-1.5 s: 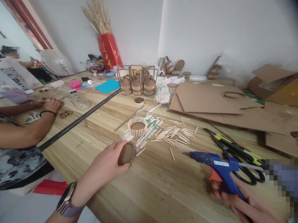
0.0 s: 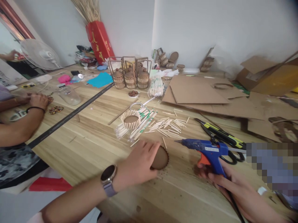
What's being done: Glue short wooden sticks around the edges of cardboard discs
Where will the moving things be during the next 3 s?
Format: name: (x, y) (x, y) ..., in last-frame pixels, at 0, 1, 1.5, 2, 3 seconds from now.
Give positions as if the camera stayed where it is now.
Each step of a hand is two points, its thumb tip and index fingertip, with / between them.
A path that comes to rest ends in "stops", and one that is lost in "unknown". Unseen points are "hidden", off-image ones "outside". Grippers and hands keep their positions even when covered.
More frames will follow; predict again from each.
round brown cardboard disc: (158, 157) (158, 152) (160, 156) (172, 182) (174, 183)
blue hot glue gun: (210, 151) (220, 166) (221, 176) (219, 184) (214, 192)
left hand: (154, 169)/(161, 145) (165, 164)/(163, 142) (171, 170)/(168, 150) (184, 210)/(185, 177) (189, 217)/(189, 177)
right hand: (208, 170)/(201, 164) (211, 174)/(203, 175) (204, 177)/(201, 183) (189, 176)/(193, 178) (190, 178)/(191, 179)

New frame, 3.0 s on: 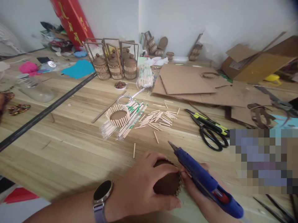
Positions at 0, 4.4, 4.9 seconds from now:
round brown cardboard disc: (167, 180) (159, 166) (159, 170)
left hand: (183, 213)/(181, 171) (172, 194)/(168, 154) (171, 196)/(167, 156)

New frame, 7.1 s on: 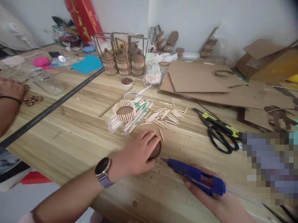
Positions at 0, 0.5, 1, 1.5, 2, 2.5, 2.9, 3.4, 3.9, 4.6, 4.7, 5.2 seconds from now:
blue hot glue gun: (198, 177) (189, 177) (188, 177) (188, 177) (188, 177) (189, 178) (190, 177) (209, 153) (197, 144) stops
short wooden stick: (162, 134) (162, 134) (162, 134) (162, 134) (162, 134) (162, 134) (162, 134) (162, 134) (162, 134) (161, 134) (161, 137) (161, 159)
right hand: (184, 178)/(184, 177) (178, 178)/(183, 183) (178, 177)/(182, 182) (179, 178)/(183, 184) (178, 178)/(186, 185) (179, 178)/(186, 185) (179, 178)/(183, 182) (200, 156)/(196, 157) (202, 157)/(202, 156) (162, 132)/(161, 129) (168, 133)/(165, 132) (165, 156)/(163, 160)

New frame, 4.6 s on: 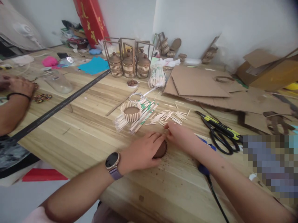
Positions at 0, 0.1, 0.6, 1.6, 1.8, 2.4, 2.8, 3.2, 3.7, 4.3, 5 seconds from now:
blue hot glue gun: (205, 144) (205, 144) (205, 144) (205, 144) (205, 144) (205, 144) (205, 144) (205, 144) (210, 142) (215, 140) (200, 164)
short wooden stick: (166, 134) (166, 137) (167, 157) (162, 157) (162, 157) (162, 157) (163, 156) (163, 156) (164, 155) (163, 153) (161, 152)
right hand: (167, 132)/(165, 129) (172, 134)/(169, 133) (170, 154)/(168, 159) (166, 156)/(166, 161) (166, 156)/(166, 161) (165, 155)/(166, 161) stops

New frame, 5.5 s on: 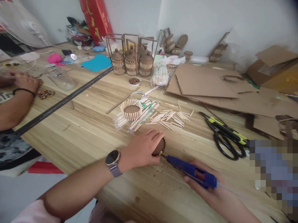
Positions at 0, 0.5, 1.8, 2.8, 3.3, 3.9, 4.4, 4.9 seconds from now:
blue hot glue gun: (194, 172) (193, 172) (192, 172) (204, 154) (200, 150) stops
short wooden stick: hidden hidden hidden hidden hidden (177, 122) (178, 124) (165, 153)
right hand: (183, 173)/(188, 178) (183, 173)/(189, 178) (182, 174)/(187, 178) (200, 156)/(198, 166) (209, 146)/(211, 154) (173, 123)/(174, 119) (178, 127)/(178, 127) (169, 152)/(165, 155)

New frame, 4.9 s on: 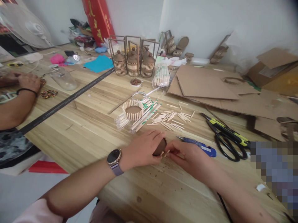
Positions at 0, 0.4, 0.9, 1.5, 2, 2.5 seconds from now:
right hand: (170, 153)/(167, 156) (168, 153)/(164, 155) (168, 153)/(162, 155) (167, 153)/(163, 156) (167, 153)/(163, 155) (194, 151)/(202, 160)

